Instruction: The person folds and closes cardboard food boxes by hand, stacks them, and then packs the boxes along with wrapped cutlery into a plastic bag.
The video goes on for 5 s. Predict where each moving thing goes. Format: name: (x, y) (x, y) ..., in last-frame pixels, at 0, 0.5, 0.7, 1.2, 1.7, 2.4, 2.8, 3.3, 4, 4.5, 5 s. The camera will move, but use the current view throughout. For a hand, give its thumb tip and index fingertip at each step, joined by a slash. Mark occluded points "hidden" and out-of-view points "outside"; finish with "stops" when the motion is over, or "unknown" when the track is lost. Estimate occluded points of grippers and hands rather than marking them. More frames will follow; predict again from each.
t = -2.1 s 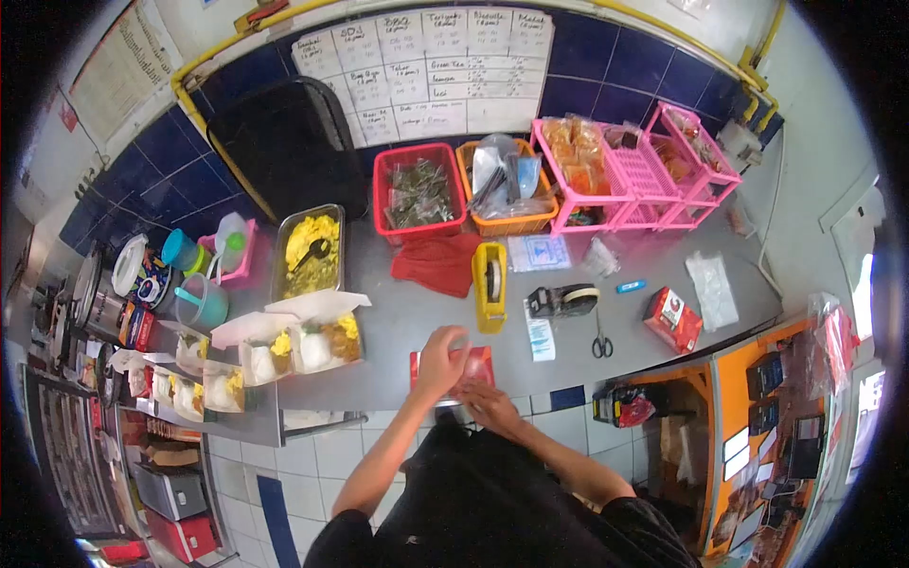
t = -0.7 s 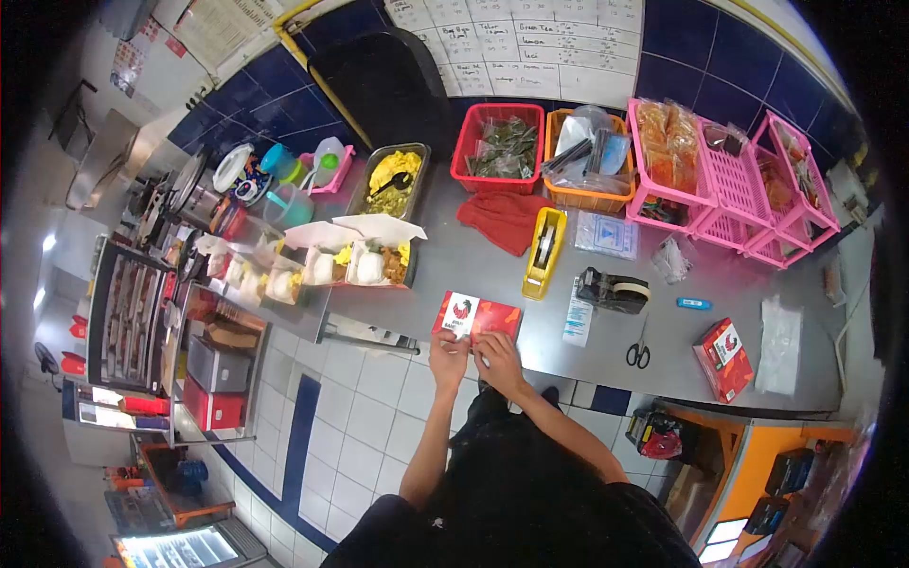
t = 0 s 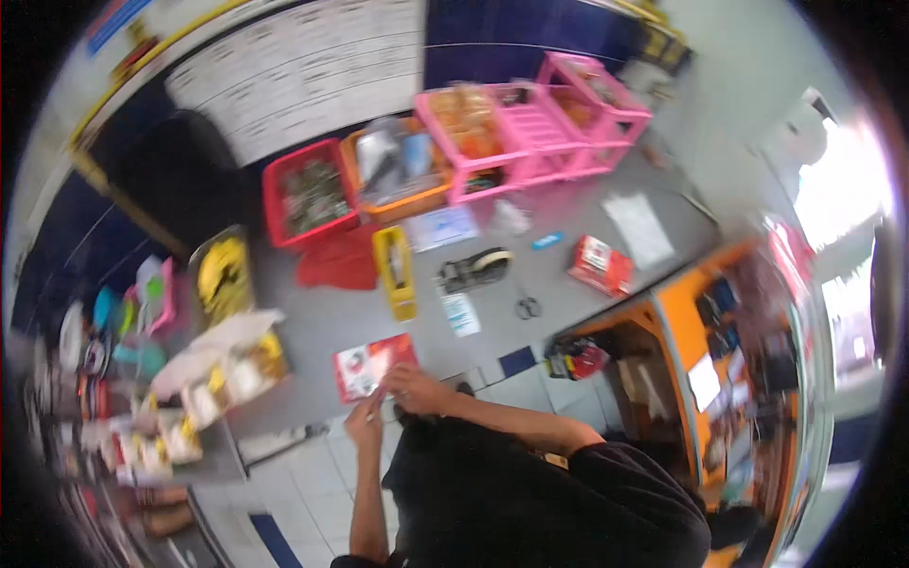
red cardboard food box: (375, 368) (378, 381) (388, 383) (619, 258) hidden hidden hidden hidden hidden (626, 260) (626, 260)
red cardboard food box: (251, 365) (251, 365) (251, 365) (252, 365) (314, 368) (325, 377) (338, 365) (336, 368) (329, 366) (330, 372) (328, 374)
left hand: (376, 400)/(375, 391) (377, 404)/(362, 368) (394, 416)/(379, 368) (293, 365)/(276, 367) (347, 374)/(344, 375) (336, 381)/(298, 362) (309, 360)/(297, 363) (305, 363)/(293, 364) (314, 366)/(298, 366) (336, 397)/(328, 358) (332, 398)/(330, 362)
right hand: (395, 396)/(386, 388) (396, 400)/(369, 371) (411, 398)/(390, 365) (627, 280)/(643, 248) (507, 264)/(507, 250) (363, 396)/(347, 376) (374, 338)/(387, 327) (366, 333)/(384, 338) (357, 349)/(374, 330) (357, 391)/(334, 354) (359, 397)/(331, 355)

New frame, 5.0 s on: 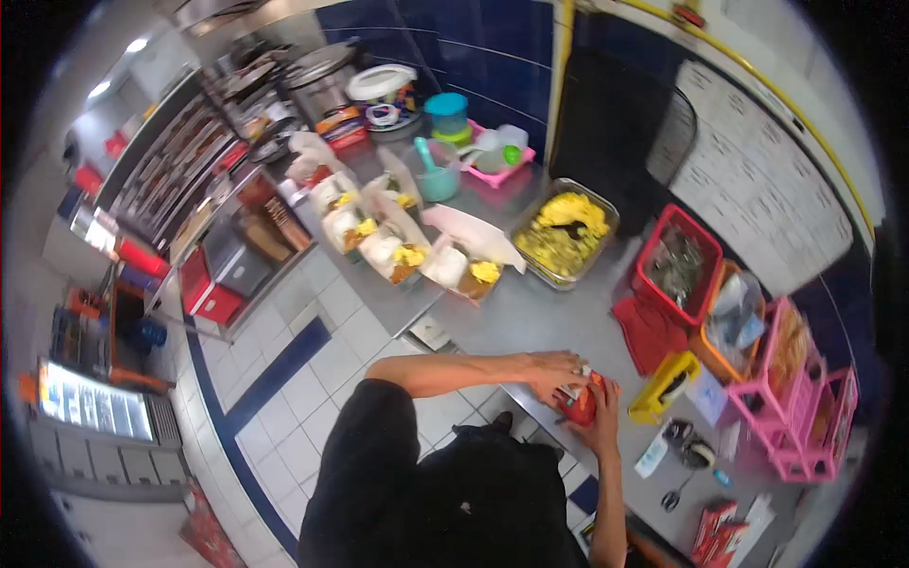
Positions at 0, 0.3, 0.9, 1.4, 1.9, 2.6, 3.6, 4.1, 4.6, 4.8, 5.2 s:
red cardboard food box: (579, 395) (590, 394) (593, 398) (587, 393) (601, 425) (615, 449) (614, 422) (611, 418) (609, 412) (596, 421) (700, 542)
left hand: (550, 403)/(583, 386) (556, 404)/(577, 389) (563, 408)/(577, 391) (556, 408)/(565, 393) (595, 411)/(587, 375) (660, 399)/(653, 403) (592, 433)/(592, 421) (586, 431)/(588, 423) (575, 432)/(586, 404) (539, 430)/(544, 407) (476, 440)/(474, 437)
right hand: (563, 425)/(591, 385) (566, 419)/(594, 388) (589, 429)/(608, 419) (582, 432)/(588, 413) (580, 453)/(590, 441) (591, 468)/(599, 462) (593, 442)/(603, 437) (594, 441)/(604, 436) (591, 432)/(617, 406) (566, 442)/(605, 409) (677, 555)/(710, 536)

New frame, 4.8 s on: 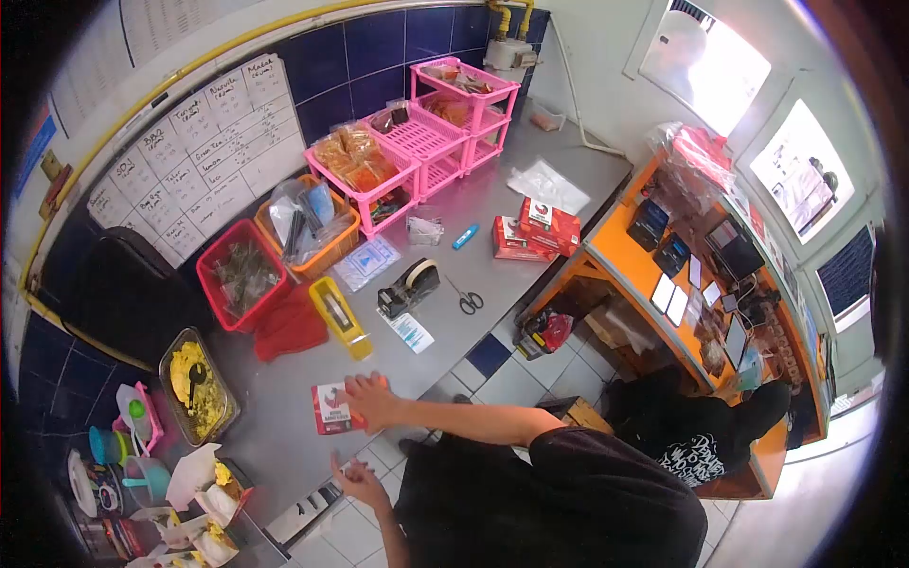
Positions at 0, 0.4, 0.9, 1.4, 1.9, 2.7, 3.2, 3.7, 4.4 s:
red cardboard food box: (548, 224) (548, 224) (548, 224) (547, 236) (528, 228) stops
red cardboard food box: (349, 405) (498, 291) (562, 201) (550, 210) (533, 207) stops
red cardboard food box: (217, 491) (217, 491) (217, 491) (217, 491) (217, 491) (255, 471) (298, 439) (298, 431) (303, 433)
left hand: (356, 460)/(333, 453) (386, 501)/(385, 501) (455, 360)/(455, 361) (538, 212)/(518, 201) (486, 271)/(477, 258) (292, 462)/(292, 462) (300, 455)/(283, 452) (280, 440)/(263, 449) (296, 440)/(274, 444)
right hand: (372, 433)/(338, 395) (509, 318)/(500, 272) (572, 215)/(578, 186) (572, 209)/(562, 213) (573, 223)/(569, 223) (282, 407)/(275, 398) (313, 437)/(305, 422) (310, 413)/(324, 390) (322, 418)/(327, 395)

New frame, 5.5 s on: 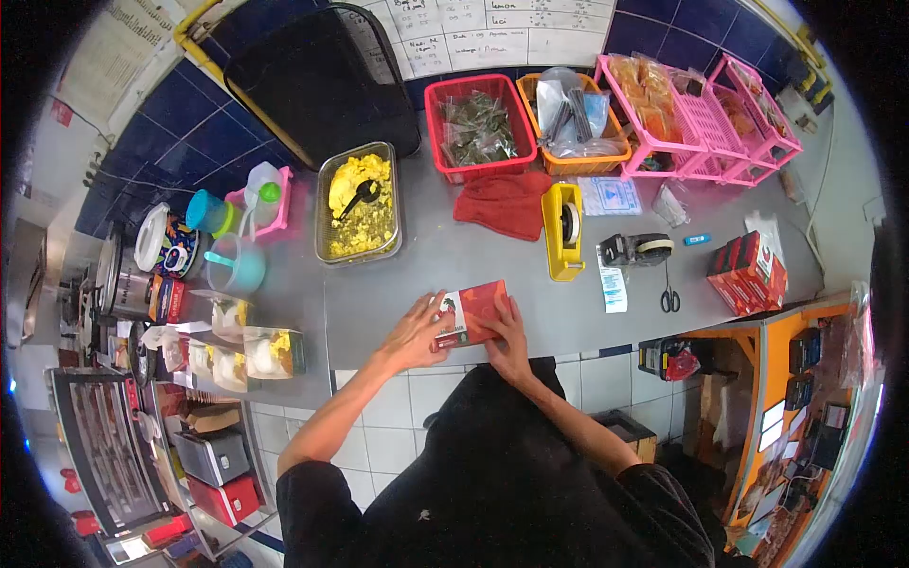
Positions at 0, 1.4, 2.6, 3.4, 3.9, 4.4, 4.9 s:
red cardboard food box: (472, 314) (478, 315) (535, 328) (525, 320) (516, 319) (511, 314) (521, 330)
left hand: (443, 350)/(449, 321) (481, 349)/(481, 323) (583, 248)/(577, 250) (510, 348)/(506, 345) (507, 346)/(502, 343) (506, 349)/(504, 331) (478, 365)/(460, 344)
right hand: (487, 341)/(476, 319) (519, 335)/(525, 320) (536, 363)/(525, 346) (526, 350)/(522, 337) (525, 348)/(520, 327) (518, 345)/(499, 309) (526, 359)/(521, 313)

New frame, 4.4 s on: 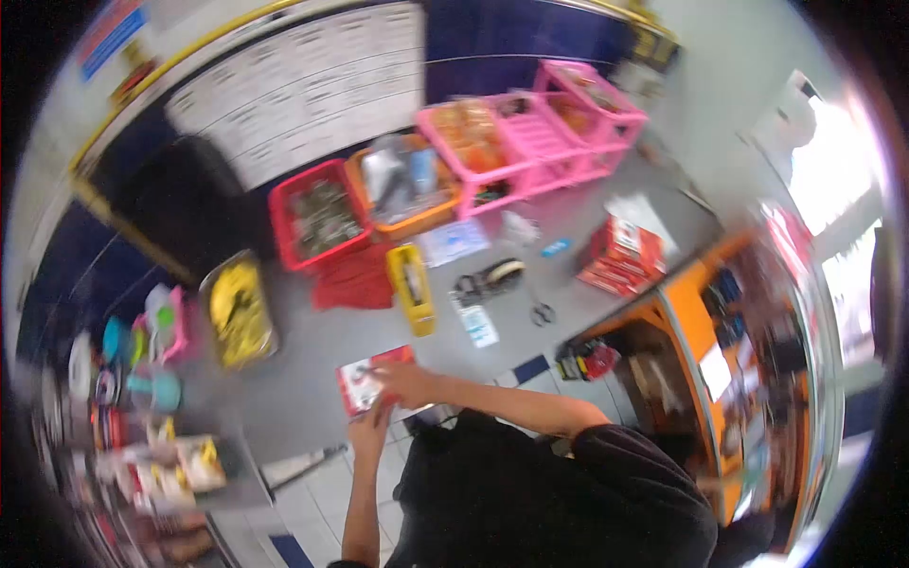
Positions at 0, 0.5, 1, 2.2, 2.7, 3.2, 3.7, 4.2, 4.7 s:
red cardboard food box: (376, 379) (389, 391) (639, 233) stops
red cardboard food box: (200, 464) (200, 464) (200, 464) (245, 430) (319, 391) (332, 387) stops
left hand: (389, 410)/(381, 395) (368, 431)/(347, 417) (372, 438)/(367, 432) (273, 417)/(270, 414) (333, 404)/(293, 392) (321, 387)/(301, 385) (317, 387)/(303, 380) (331, 421)/(321, 392) (330, 420)/(323, 393)
right hand: (394, 404)/(365, 378) (409, 414)/(388, 375) (652, 270)/(655, 220) (255, 358)/(245, 342) (338, 389)/(350, 359) (349, 376)/(379, 361) (357, 382)/(378, 359) (359, 418)/(336, 382) (355, 417)/(337, 378)

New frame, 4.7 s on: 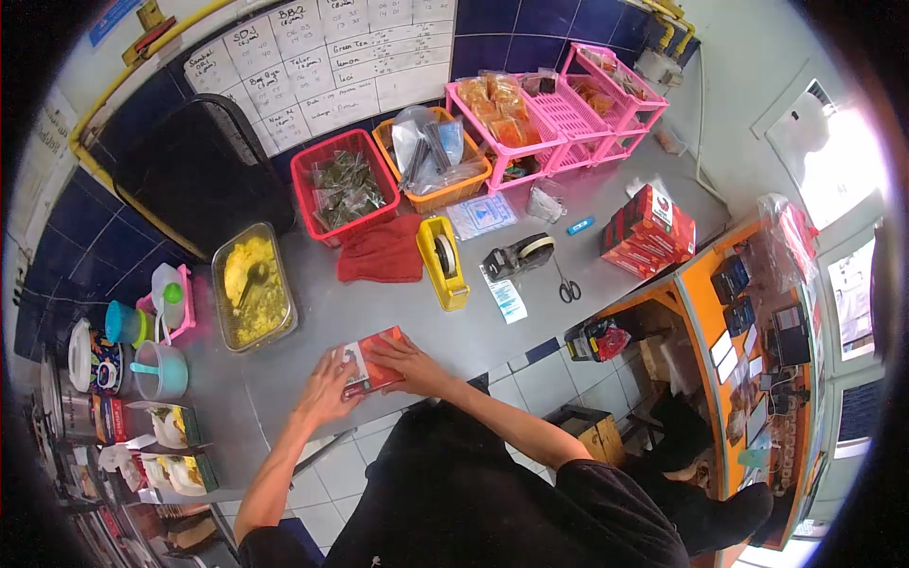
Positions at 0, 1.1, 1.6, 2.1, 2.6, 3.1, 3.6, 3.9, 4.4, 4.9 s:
red cardboard food box: (369, 362) (375, 362) (375, 363) (371, 360) (396, 370) (397, 371) (410, 367) (404, 369) (402, 354) (400, 355)
left hand: (359, 399)/(351, 371) (363, 401)/(359, 372) (365, 400)/(361, 370) (368, 400)/(361, 381) (396, 405)/(381, 389) (445, 278)/(442, 283) (463, 270)/(465, 279) (458, 299)/(454, 309) (407, 376)/(401, 371) (399, 381)/(388, 383)
right hand: (385, 395)/(367, 354) (397, 414)/(384, 393) (382, 435)/(362, 425) (386, 390)/(366, 370) (420, 402)/(399, 393) (416, 401)/(400, 385) (426, 400)/(410, 386) (425, 398)/(408, 385) (421, 384)/(405, 372) (418, 380)/(411, 366)

